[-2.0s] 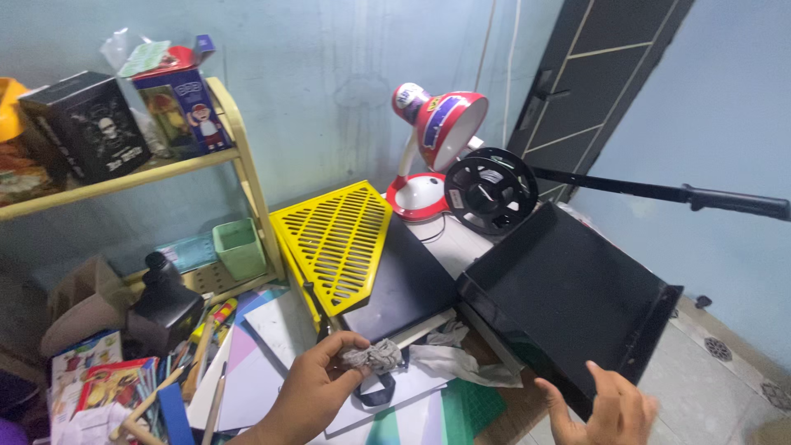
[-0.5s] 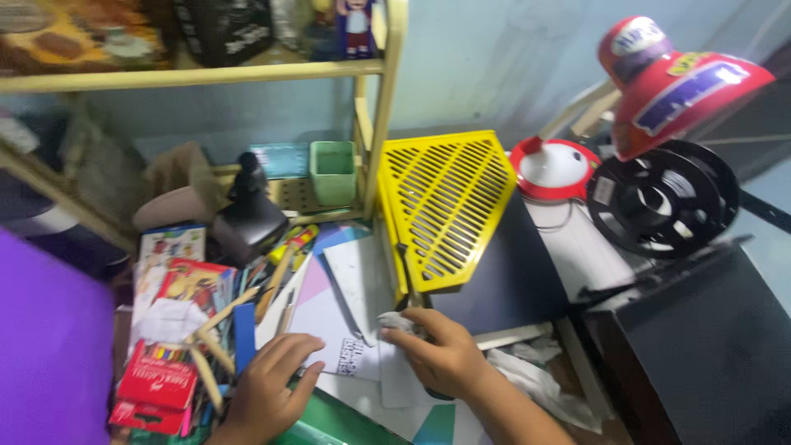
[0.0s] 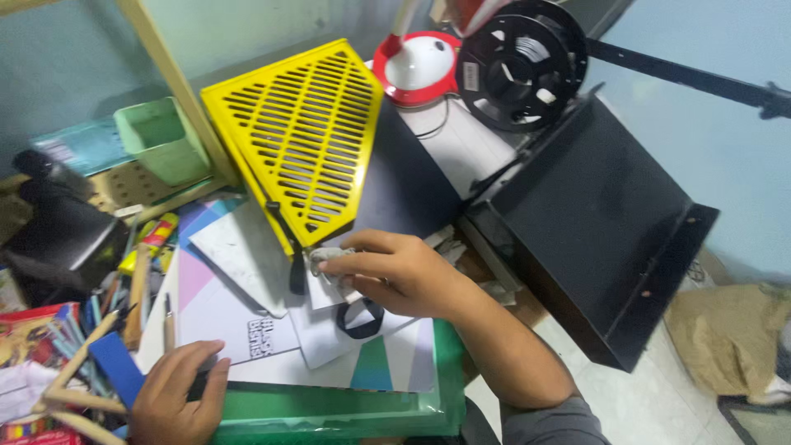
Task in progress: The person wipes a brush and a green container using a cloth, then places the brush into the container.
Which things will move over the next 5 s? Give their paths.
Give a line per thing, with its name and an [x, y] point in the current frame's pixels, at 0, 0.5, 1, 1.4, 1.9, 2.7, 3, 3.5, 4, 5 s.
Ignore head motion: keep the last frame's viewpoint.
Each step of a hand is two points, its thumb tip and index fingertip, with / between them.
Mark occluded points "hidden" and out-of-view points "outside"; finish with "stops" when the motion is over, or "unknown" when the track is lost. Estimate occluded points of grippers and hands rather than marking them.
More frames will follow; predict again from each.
crumpled grey-white cloth: [328, 262] [331, 263] [318, 283] [319, 297] [322, 296] [366, 286] [382, 267] [383, 259] [384, 251] [362, 263]
left hand: [224, 359]/[216, 345] [237, 357]/[231, 344] [240, 348]/[235, 341] [237, 355]/[230, 349] [242, 355]/[234, 352] [244, 358]/[237, 354] [243, 360]/[236, 357] [237, 319]/[219, 291] [312, 270]/[292, 223] [217, 338]/[211, 324]
right hand: [353, 279]/[326, 261] [356, 287]/[332, 274] [336, 308]/[312, 298] [338, 318]/[317, 307] [339, 311]/[320, 304] [370, 295]/[368, 282] [376, 275]/[388, 269] [359, 288]/[369, 290] [387, 306]/[356, 252] [357, 280]/[338, 270]

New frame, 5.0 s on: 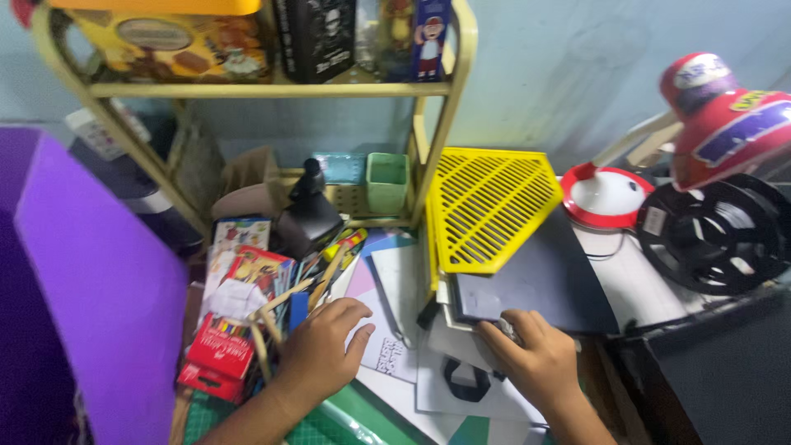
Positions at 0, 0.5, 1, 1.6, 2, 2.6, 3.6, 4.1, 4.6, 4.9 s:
crumpled grey-white cloth: [504, 329] [496, 340] [472, 358] hidden hidden hidden [493, 308] [395, 372] [394, 346] [393, 334]
wooden-handled brush: [323, 320] [323, 320] [323, 320] [323, 320] [323, 320] [323, 320] [387, 301] [382, 357] [392, 341] [412, 316]
black square metal tin: [310, 224] [310, 224] [317, 219] [323, 252] [372, 356] [400, 383] stops
left hand: [368, 331]/[367, 318] [289, 353]/[276, 330] [324, 247]/[305, 196] [325, 273]/[289, 227] [382, 402]/[336, 330] [364, 389]/[343, 358] [362, 336]/[366, 316] [376, 373]/[368, 384] [379, 351]/[389, 348] [375, 353]/[399, 329]
right hand: [492, 341]/[483, 324] [468, 361]/[475, 338] [450, 384]/[453, 361] [455, 390]/[457, 366] [453, 388]/[457, 369] [449, 392]/[449, 370] [520, 320]/[511, 295] [407, 372]/[398, 358] [416, 345]/[399, 331] [401, 349]/[384, 341]

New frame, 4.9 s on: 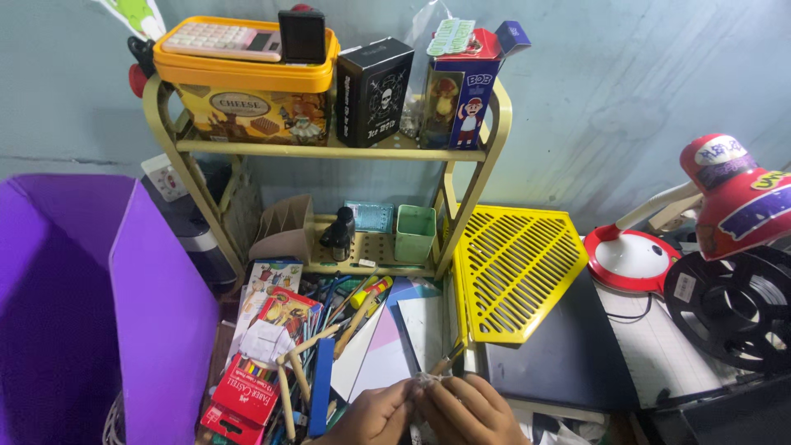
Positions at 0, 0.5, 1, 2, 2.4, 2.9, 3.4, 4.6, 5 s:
crumpled grey-white cloth: [426, 386] [432, 392] [453, 356] [434, 372] [446, 366] [442, 365] [535, 311] [435, 368] [445, 400]
wooden-handled brush: [439, 367] [443, 374] [422, 372] [448, 354] [457, 351] [448, 354] [438, 361] [427, 384] [422, 397]
left hand: [407, 404]/[430, 380] [419, 412]/[430, 374] [410, 402]/[429, 366] [409, 406]/[425, 362] [411, 397]/[419, 374] [414, 407]/[419, 380] [414, 403]/[414, 380] [422, 420]/[428, 408] [408, 428]/[392, 423]
right hand: [433, 401]/[418, 392] [433, 414]/[433, 392] [470, 382]/[458, 349] [442, 389]/[439, 369] [456, 374]/[450, 364] [443, 388]/[437, 374] [551, 315]/[549, 296] [441, 397]/[436, 362] [440, 399]/[446, 379]

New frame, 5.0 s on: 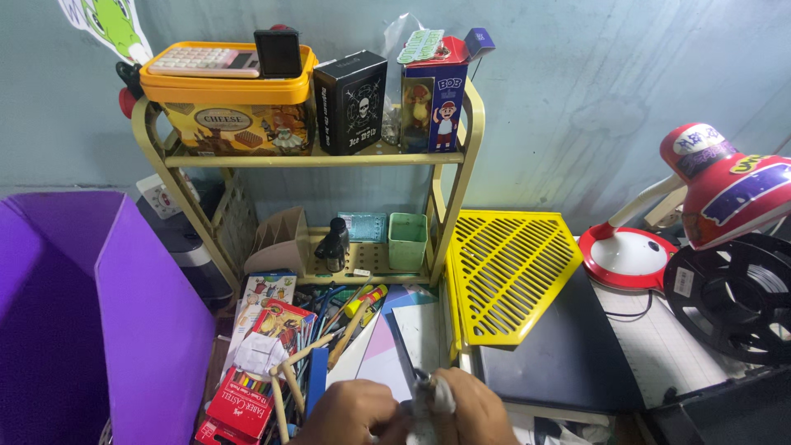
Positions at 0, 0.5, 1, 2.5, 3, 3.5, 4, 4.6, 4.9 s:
crumpled grey-white cloth: [435, 398] [413, 405] [429, 373] [448, 412] [480, 404] [475, 396] [439, 418] [476, 376] [393, 389]
wooden-handled brush: [413, 396] [392, 388] [400, 375] [423, 399] [425, 396] [418, 395] [411, 415] [420, 375] [413, 386]
left hand: [399, 427]/[383, 422] [390, 390]/[390, 386] [387, 384]/[388, 371] [384, 411]/[382, 400] [403, 407]/[389, 389] [402, 403]/[392, 388] [397, 396]/[396, 422] [398, 394]/[380, 389] [385, 408]/[396, 380]
right hand: [430, 397]/[436, 376] [427, 412]/[427, 383] [436, 393]/[432, 380] [474, 399]/[478, 375] [499, 393]/[482, 378] [475, 393]/[474, 373] [456, 424]/[451, 400] [486, 380]/[489, 347] [434, 404]/[415, 387]

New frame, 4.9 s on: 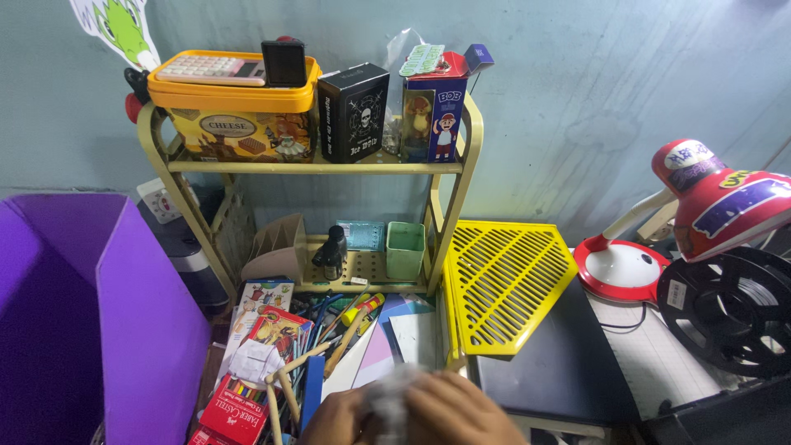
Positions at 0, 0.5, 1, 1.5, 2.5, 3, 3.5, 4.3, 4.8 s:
crumpled grey-white cloth: [393, 396] [422, 394] [417, 365] [411, 406] hidden hidden hidden [365, 265] [357, 266]
wooden-handled brush: [413, 393] [403, 412] [402, 399] [404, 399] [406, 399] [407, 399] [249, 309] [233, 315] [250, 323]
left hand: [384, 415]/[396, 387] [398, 428]/[401, 437] [393, 402]/[397, 415] [402, 409]/[404, 408] [412, 430]/[399, 415] [404, 428]/[396, 424] [227, 348]/[215, 337] [208, 359]/[197, 346] [228, 357]/[217, 351]
right hand: [433, 411]/[414, 394] [441, 403]/[426, 392] [435, 395]/[412, 375] [424, 403]/[412, 377] [426, 417]/[402, 387] [481, 349]/[468, 327] [387, 283]/[373, 262] [371, 260]/[376, 257] [360, 271]/[367, 268]

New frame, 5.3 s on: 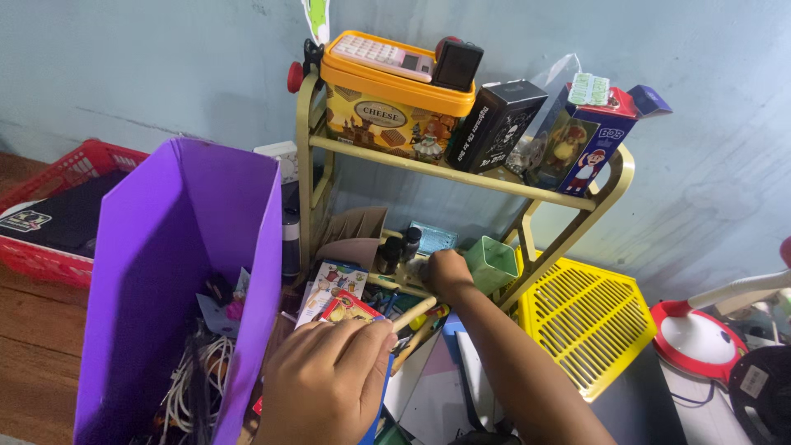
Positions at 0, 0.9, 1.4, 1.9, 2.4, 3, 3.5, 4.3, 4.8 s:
crumpled grey-white cloth: [420, 268] [379, 275] [398, 274] [416, 274] [484, 272] [515, 415] [534, 396] [537, 422] [647, 426]
wooden-handled brush: [412, 315] [419, 322] [420, 330] [418, 330] [451, 332] [469, 387] [511, 407] [514, 425] [533, 408]
left hand: [391, 338]/[381, 325] [404, 345]/[393, 330] [408, 348]/[397, 337] [404, 346]/[394, 337] [412, 340]/[403, 331] [436, 371]/[432, 371] [470, 414]/[463, 396] [482, 431]/[481, 433] [487, 426]/[485, 424]
right hand: [430, 277]/[438, 273] [381, 277]/[378, 268] [434, 265]/[433, 261] [430, 288]/[434, 282] [515, 278]/[509, 264] [555, 438]/[542, 404] [583, 411]/[577, 389] [558, 424]/[564, 404] [621, 410]/[678, 407]

